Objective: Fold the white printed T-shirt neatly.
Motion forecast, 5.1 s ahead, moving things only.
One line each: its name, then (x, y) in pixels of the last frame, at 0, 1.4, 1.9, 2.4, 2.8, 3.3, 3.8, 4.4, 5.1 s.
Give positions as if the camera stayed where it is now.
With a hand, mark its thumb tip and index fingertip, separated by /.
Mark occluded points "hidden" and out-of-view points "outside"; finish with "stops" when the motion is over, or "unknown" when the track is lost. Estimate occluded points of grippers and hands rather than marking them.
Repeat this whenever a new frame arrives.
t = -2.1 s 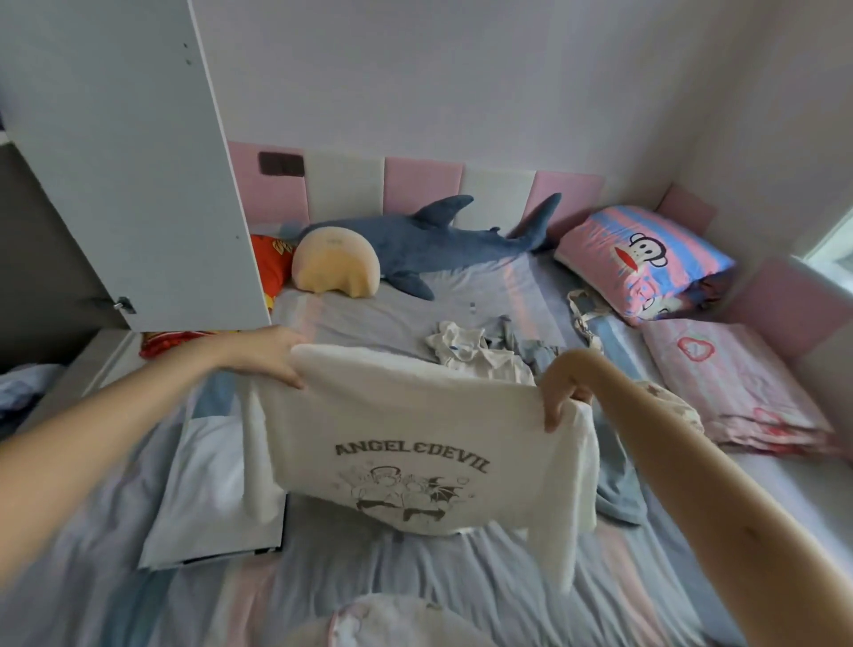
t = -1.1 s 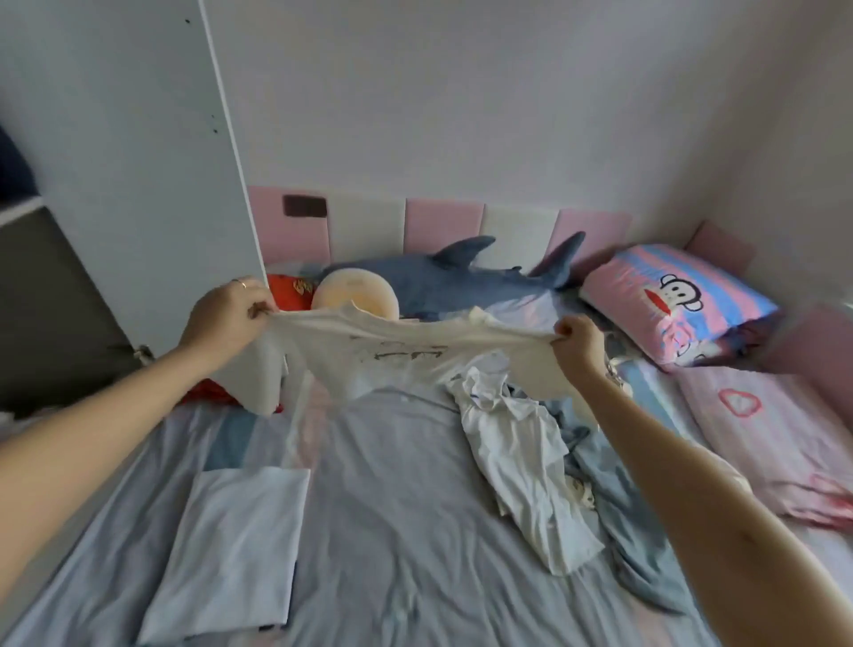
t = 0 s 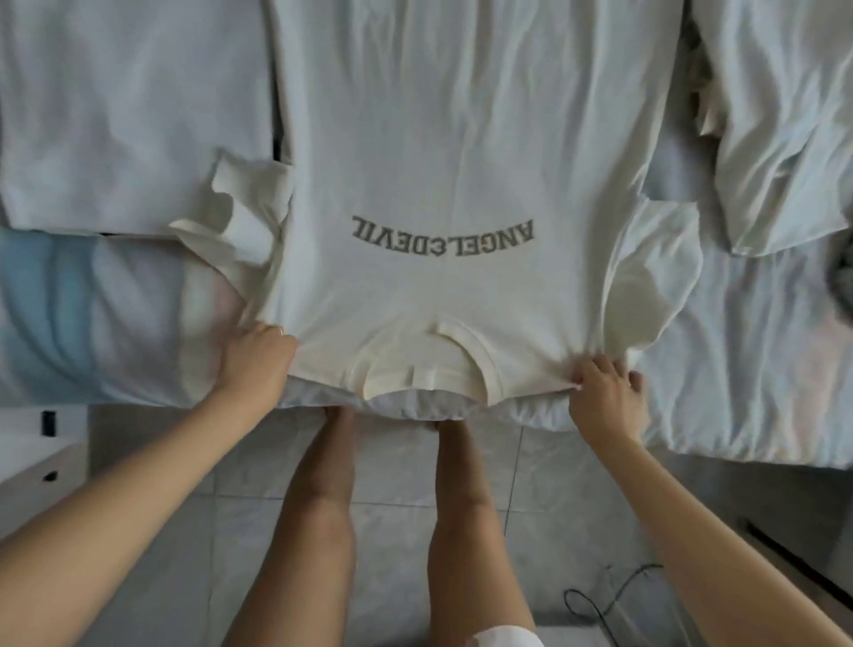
white printed T-shirt: (453, 133) (471, 109) (476, 107) (471, 115) (473, 108) (474, 101) (476, 92) (453, 90) (453, 25)
left hand: (260, 356)/(279, 356) outside outside outside outside outside outside outside outside
right hand: (592, 398)/(583, 388) outside outside outside outside outside outside outside outside

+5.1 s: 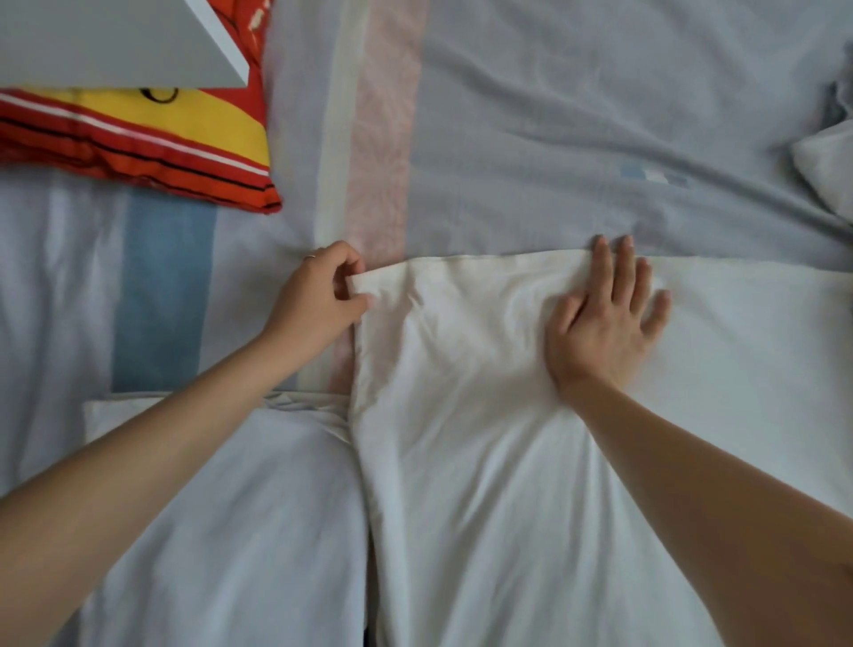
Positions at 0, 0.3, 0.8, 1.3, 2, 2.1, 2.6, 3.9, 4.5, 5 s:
white printed T-shirt: (586, 534) (581, 527) (584, 529) (576, 535) (586, 577) (590, 582) (613, 600) outside outside outside
left hand: (372, 299)/(360, 278) (360, 262)/(356, 262) (375, 281)/(393, 248) (418, 276)/(409, 221) (591, 419)/(578, 357) (575, 503)/(572, 436) outside outside outside outside
right hand: (575, 298)/(608, 239) (578, 299)/(610, 240) (576, 299)/(607, 241) (564, 292)/(599, 234) (661, 473)/(670, 410) (678, 557)/(668, 489) outside outside outside outside

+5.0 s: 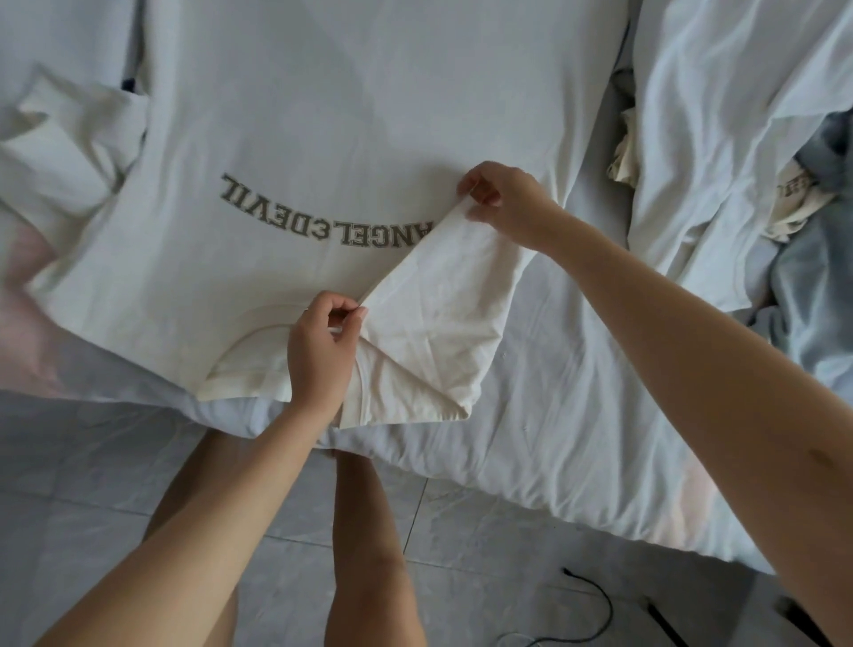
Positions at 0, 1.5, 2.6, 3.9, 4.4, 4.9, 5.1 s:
white printed T-shirt: (353, 140) (355, 156) (360, 150) (297, 62) (187, 17) (238, 22) (302, 66)
left hand: (359, 308)/(355, 310) (422, 315)/(380, 251) (406, 237)/(426, 183) (32, 203)/(11, 182) outside (63, 242)/(70, 140) (140, 303)/(128, 199)
right hand: (473, 214)/(462, 197) (505, 220)/(507, 172) (476, 246)/(506, 200) (110, 137)/(120, 91) outside (220, 179)/(168, 168) (284, 240)/(244, 239)

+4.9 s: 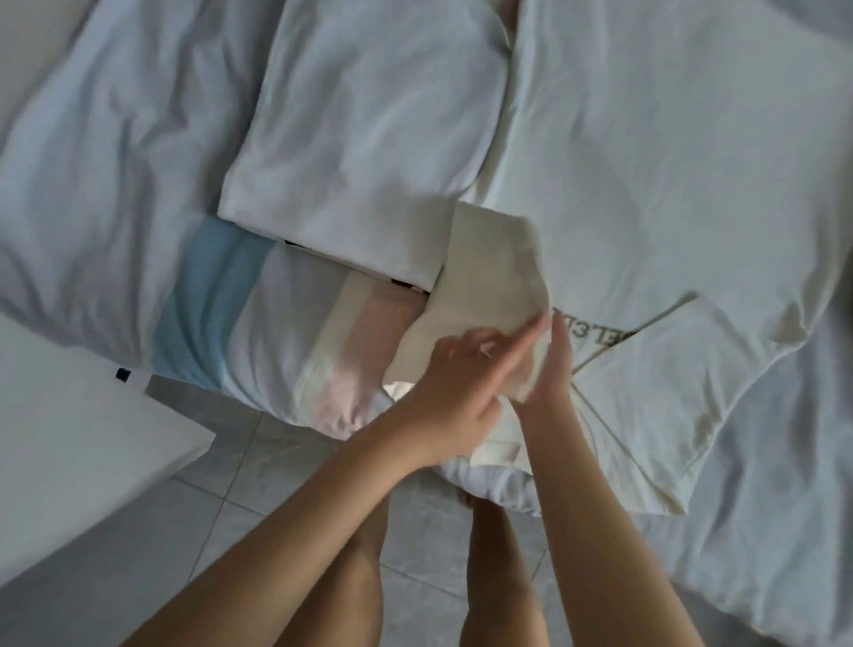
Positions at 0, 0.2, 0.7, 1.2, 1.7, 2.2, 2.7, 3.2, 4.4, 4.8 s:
white printed T-shirt: (660, 220) (657, 232) (667, 242) (665, 238) (663, 238) (652, 245) (724, 266) (822, 267) (719, 251) (722, 330)
left hand: (506, 366)/(524, 294) (471, 390)/(488, 313) (396, 394)/(405, 383) (496, 253)/(513, 223) (468, 283)/(471, 235) (420, 367)/(407, 363) (474, 425)/(469, 361) (452, 386)/(521, 351) (394, 381)/(437, 375) (421, 466)/(399, 463)
right hand: (543, 298)/(497, 283) (581, 350)/(532, 339) (541, 336)/(543, 325) (544, 283)/(539, 272) (580, 335)/(604, 304) (673, 471)/(680, 486) (832, 519)/(792, 485) outside (771, 523)/(751, 484) (823, 606)/(786, 579)

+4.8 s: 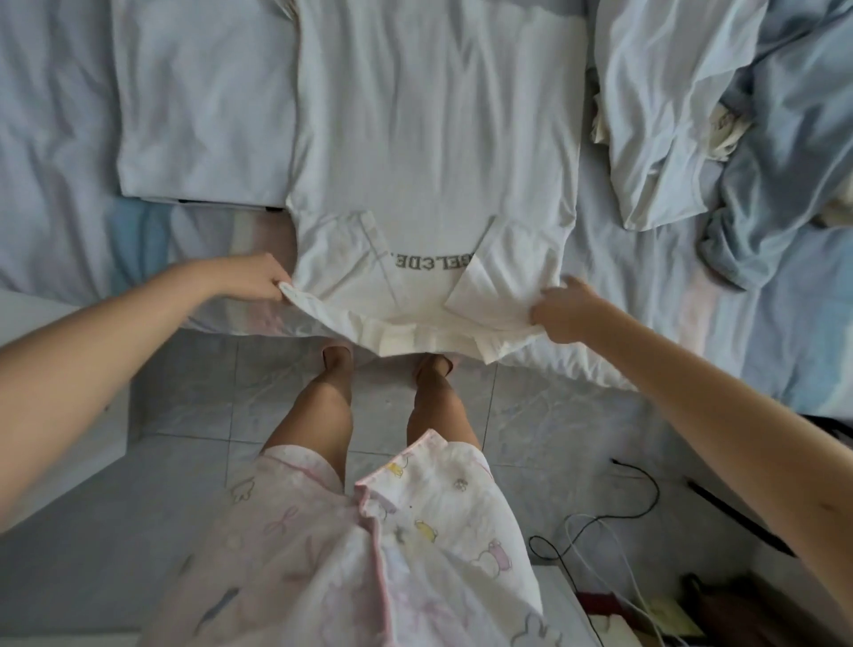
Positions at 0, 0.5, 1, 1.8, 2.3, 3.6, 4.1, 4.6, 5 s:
white printed T-shirt: (433, 167) (436, 216) (440, 189) (440, 180) (442, 176) (380, 158) (358, 156) (380, 111) outside
left hand: (286, 297)/(279, 304) (292, 295)/(294, 296) (325, 114)/(326, 122) (396, 132)/(390, 87) (392, 184)/(391, 142) (300, 237)/(301, 223) (300, 220)/(299, 239) (311, 84)/(311, 102) outside
right hand: (546, 314)/(539, 313) (565, 300)/(556, 303) (549, 137)/(550, 140) (432, 152)/(425, 115) (458, 173)/(458, 138) (392, 203)/(386, 184) (369, 253)/(363, 218) (470, 129)/(456, 98) outside

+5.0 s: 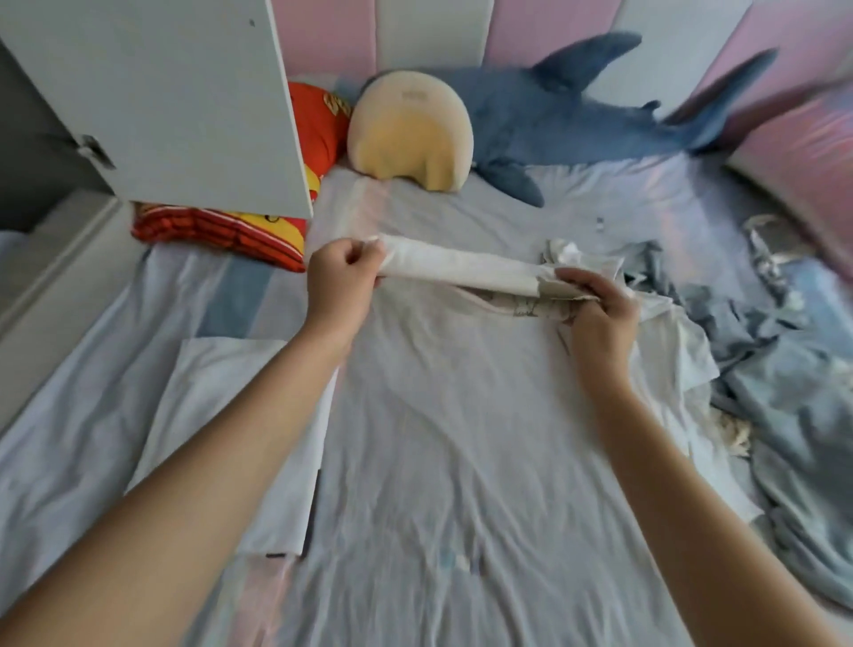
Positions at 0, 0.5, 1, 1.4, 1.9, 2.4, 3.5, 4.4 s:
white printed T-shirt: (480, 276) (447, 421) (420, 536) (412, 546) (410, 536) (418, 531) (427, 541) (244, 429)
left hand: (376, 235)/(377, 262) (368, 465)/(363, 484) (306, 644)/outside (311, 636)/outside (361, 597)/(342, 557) (405, 516)/(396, 474) (358, 597)/(355, 594) (146, 488)/(142, 486)
right hand: (576, 313)/(554, 269) (516, 514)/(495, 487) outside (376, 439)/(387, 421) (360, 538)/(342, 511) (427, 510)/(410, 478) (466, 607)/(478, 578) (303, 473)/(301, 471)

